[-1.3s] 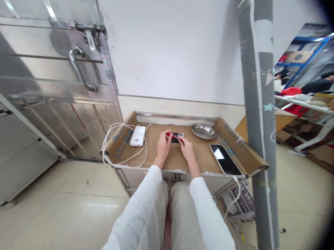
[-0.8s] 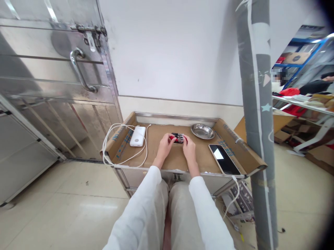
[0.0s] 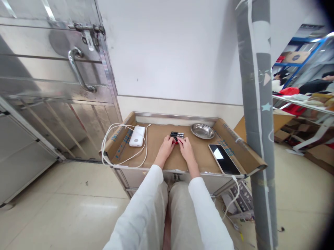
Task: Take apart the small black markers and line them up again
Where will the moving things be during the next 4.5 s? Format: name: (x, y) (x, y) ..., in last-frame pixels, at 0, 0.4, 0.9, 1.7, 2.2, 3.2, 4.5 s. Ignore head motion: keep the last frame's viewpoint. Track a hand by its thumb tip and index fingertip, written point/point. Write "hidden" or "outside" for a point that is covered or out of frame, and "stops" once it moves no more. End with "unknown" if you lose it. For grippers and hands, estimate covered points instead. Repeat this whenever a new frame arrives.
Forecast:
left hand: (174, 143)/(176, 143) (173, 143)/(175, 142) (175, 144)/(176, 144) (171, 143)/(172, 143) (163, 142)/(165, 139) (166, 140)/(168, 138) (174, 144)/(178, 144)
right hand: (180, 141)/(176, 138) (179, 144)/(175, 140) (180, 144)/(175, 142) (181, 143)/(178, 141) (189, 142)/(186, 139) (187, 144)/(185, 142) (183, 144)/(179, 144)

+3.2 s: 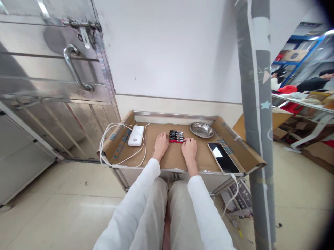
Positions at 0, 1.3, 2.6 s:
left hand: (165, 139)/(167, 137) (174, 144)/(177, 143) (171, 137)/(173, 136)
right hand: (187, 143)/(184, 141) (182, 143)/(178, 143) (180, 142)/(180, 143)

